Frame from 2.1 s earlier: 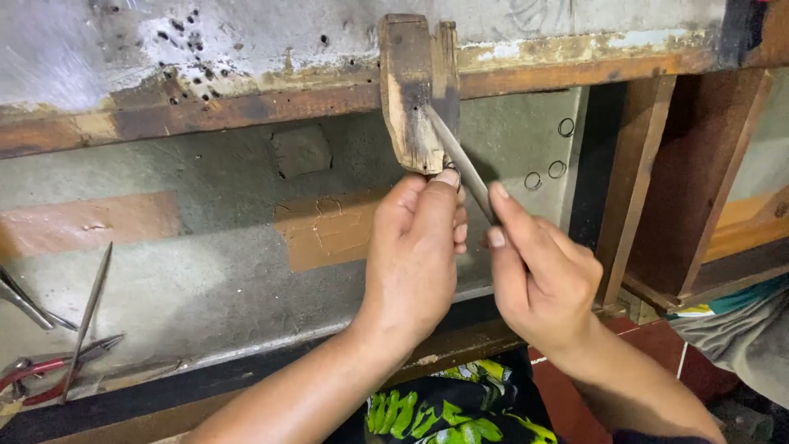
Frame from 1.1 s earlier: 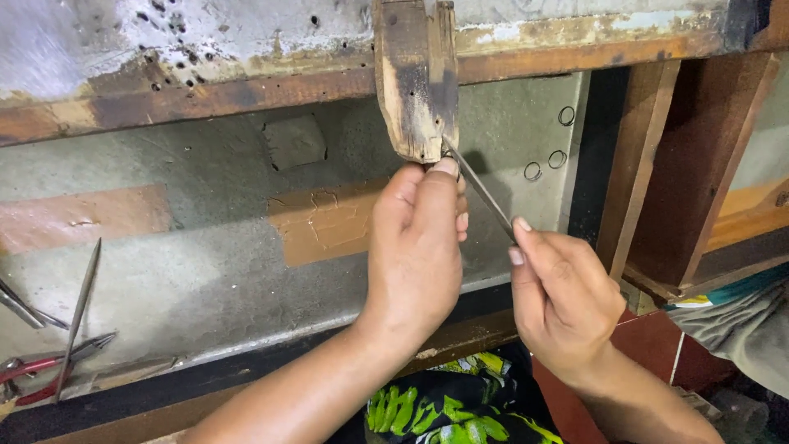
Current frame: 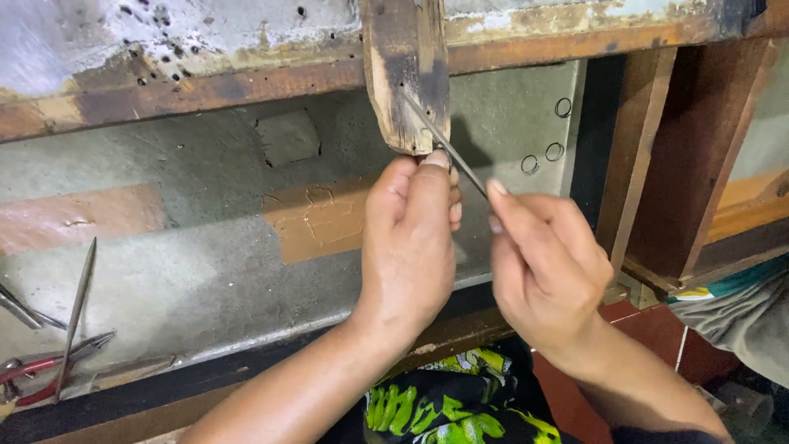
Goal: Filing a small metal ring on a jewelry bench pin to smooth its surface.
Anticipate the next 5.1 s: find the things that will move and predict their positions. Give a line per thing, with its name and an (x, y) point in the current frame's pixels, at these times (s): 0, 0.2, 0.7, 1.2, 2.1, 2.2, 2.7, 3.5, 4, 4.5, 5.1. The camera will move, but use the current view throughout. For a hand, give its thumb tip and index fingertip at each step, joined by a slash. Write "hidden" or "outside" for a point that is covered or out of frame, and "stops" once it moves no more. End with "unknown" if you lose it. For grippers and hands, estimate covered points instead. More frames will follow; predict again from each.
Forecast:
flat metal hand file: (449, 148) (428, 108) (414, 90) (410, 88) (430, 102) (450, 119) (417, 112) (477, 135) (485, 184) (471, 178) (471, 171)
left hand: (441, 158)/(431, 202) (440, 158)/(442, 201) (440, 156)/(442, 199) (441, 155)/(443, 199) (438, 157)/(443, 200) (439, 156)/(444, 199) (440, 156)/(442, 198) (436, 172)/(436, 188) (440, 170)/(439, 177) (441, 161)/(429, 191) (438, 166)/(451, 187)
right hand: (511, 213)/(499, 189) (494, 178)/(489, 153) (491, 177)/(481, 151) (492, 181)/(483, 155) (487, 173)/(484, 147) (500, 189)/(503, 162) (495, 182)/(480, 157) (528, 216)/(527, 180) (526, 239)/(526, 213) (516, 238)/(507, 210) (507, 235)/(501, 204)

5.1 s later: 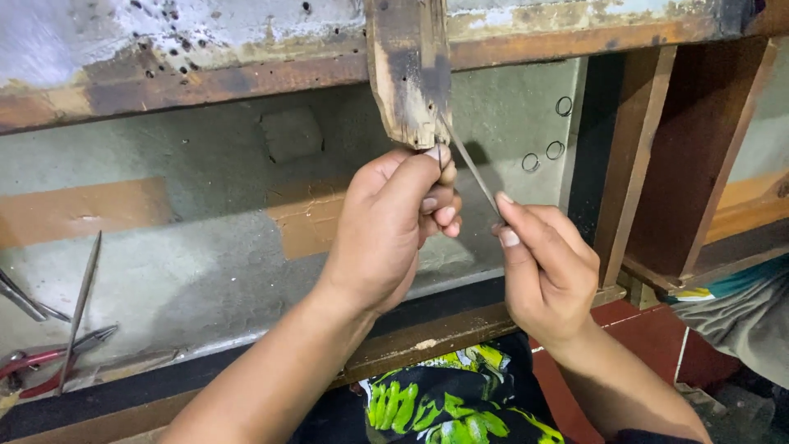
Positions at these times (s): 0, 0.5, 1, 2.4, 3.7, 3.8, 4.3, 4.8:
flat metal hand file: (472, 169) (467, 171) (437, 120) (453, 140) (563, 155) (556, 154) (613, 183) (589, 231)
small dark metal ring: (439, 157) (444, 149) (442, 149) (443, 149) (486, 259) (487, 258) (503, 263) (505, 279)
left hand: (440, 163)/(453, 184) (438, 162)/(454, 190) (438, 164)/(435, 200) (439, 159)/(440, 197) (498, 261)/(481, 288) (499, 262)/(485, 289) (501, 262)/(498, 250) (504, 288)/(499, 261)
right hand: (508, 232)/(502, 201) (500, 232)/(495, 201) (474, 194)/(469, 157) (485, 219)/(481, 184) (514, 261)/(503, 248) (513, 260)/(505, 248) (534, 286)/(525, 266) (512, 294)/(521, 283)

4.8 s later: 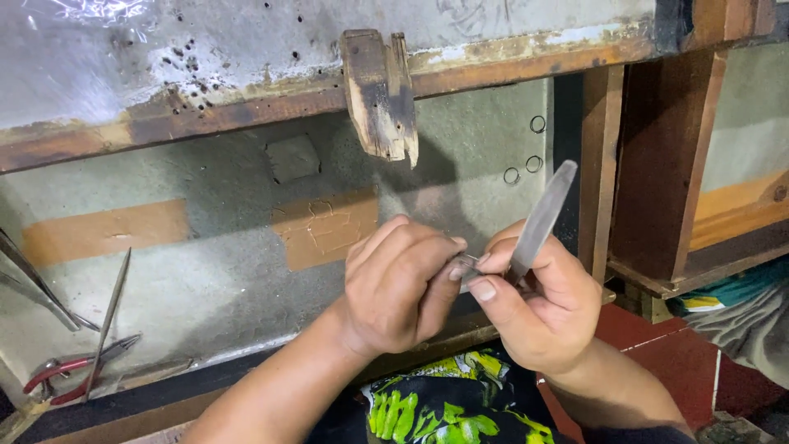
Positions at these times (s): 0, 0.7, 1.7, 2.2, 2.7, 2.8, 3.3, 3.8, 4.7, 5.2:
flat metal hand file: (541, 220) (530, 193) (526, 245) (523, 248) (527, 212) (529, 206) (519, 206) (525, 146) (495, 146) (489, 147)
small dark metal ring: (469, 263) (481, 272) (472, 252) (478, 260) (472, 240) (470, 234) (464, 226) (462, 211) (454, 208) (453, 207)
left hand: (460, 265)/(457, 245) (487, 302)/(481, 278) (461, 249)/(477, 258) (500, 287)/(493, 277) (484, 265)/(484, 254) (478, 256)/(481, 244) (470, 240)/(479, 230) (459, 231)/(465, 219) (442, 222)/(453, 218) (445, 220)/(454, 220)
right hand: (480, 279)/(488, 270) (495, 258)/(479, 254) (498, 243)/(485, 240) (488, 262)/(476, 243) (494, 238)/(483, 229) (495, 233)/(487, 225) (490, 234)/(482, 229) (486, 214)/(477, 212) (480, 215)/(471, 220) (479, 214)/(468, 221)

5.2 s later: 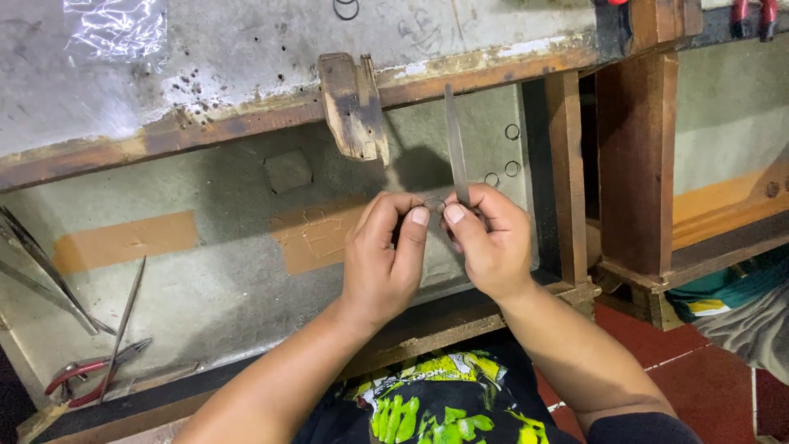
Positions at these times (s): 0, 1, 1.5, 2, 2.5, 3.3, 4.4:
flat metal hand file: (456, 146) (468, 158) (537, 170) (600, 180) (572, 174) (557, 180) (397, 202)
small dark metal ring: (434, 206) (439, 215) (467, 188) (495, 162) stops
left hand: (415, 208)/(425, 210) (430, 222)/(440, 218) (391, 201)/(410, 194) (379, 195)/(397, 188) (325, 111)/(329, 94) outside (394, 211)/(398, 209)
right hand: (452, 206)/(443, 214) (454, 209)/(450, 226) (478, 193)/(468, 203) (555, 231)/(548, 215) (540, 226)/(533, 213) (538, 229)/(527, 222) (406, 211)/(410, 210)

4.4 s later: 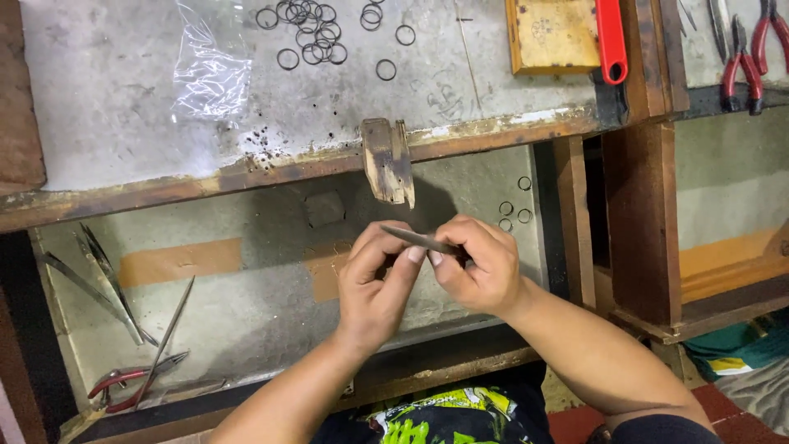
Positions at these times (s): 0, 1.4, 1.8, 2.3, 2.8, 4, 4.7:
flat metal hand file: (420, 239) (435, 262) (421, 306) (475, 291) (445, 249) (402, 289) (438, 240)
right hand: (428, 247)/(431, 247) (427, 250)/(443, 255) (423, 257)/(438, 264) (439, 254)/(447, 244) (437, 242)/(439, 240) (425, 252)/(423, 254) (431, 242)/(433, 243)

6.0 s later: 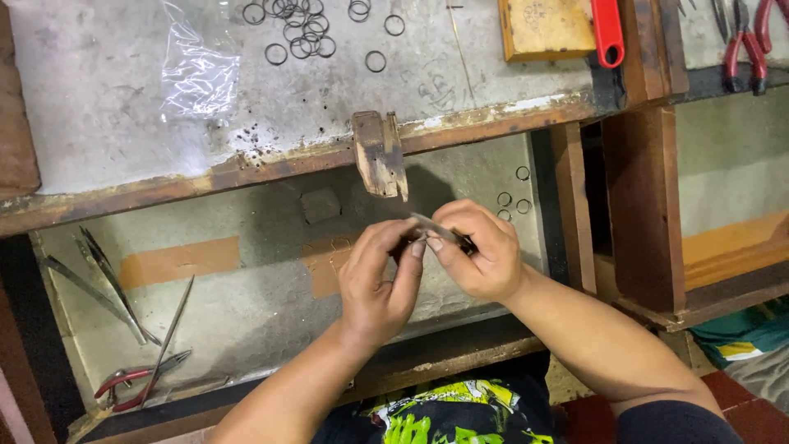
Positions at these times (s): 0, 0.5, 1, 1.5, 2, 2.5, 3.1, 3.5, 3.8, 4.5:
flat metal hand file: (440, 231) (429, 213) (414, 184) (412, 177) (423, 183) (433, 214) (439, 216) (433, 220) stops
small dark metal ring: (423, 234) (416, 224) (410, 208) stops
left hand: (418, 240)/(417, 222) (410, 224)/(418, 219) (409, 209)/(418, 215) (401, 206)/(401, 223) (407, 205)/(417, 225) (406, 204)/(405, 232) (404, 203)/(405, 227) (406, 202)/(408, 216) (405, 212)/(409, 218) (403, 208)/(409, 225)
right hand: (429, 233)/(428, 233) (426, 225)/(425, 221) (422, 212)/(421, 208) (411, 202)/(411, 198) (444, 227)/(432, 207) (470, 255)/(466, 232) (479, 249)/(470, 227) (476, 254)/(467, 235) stops

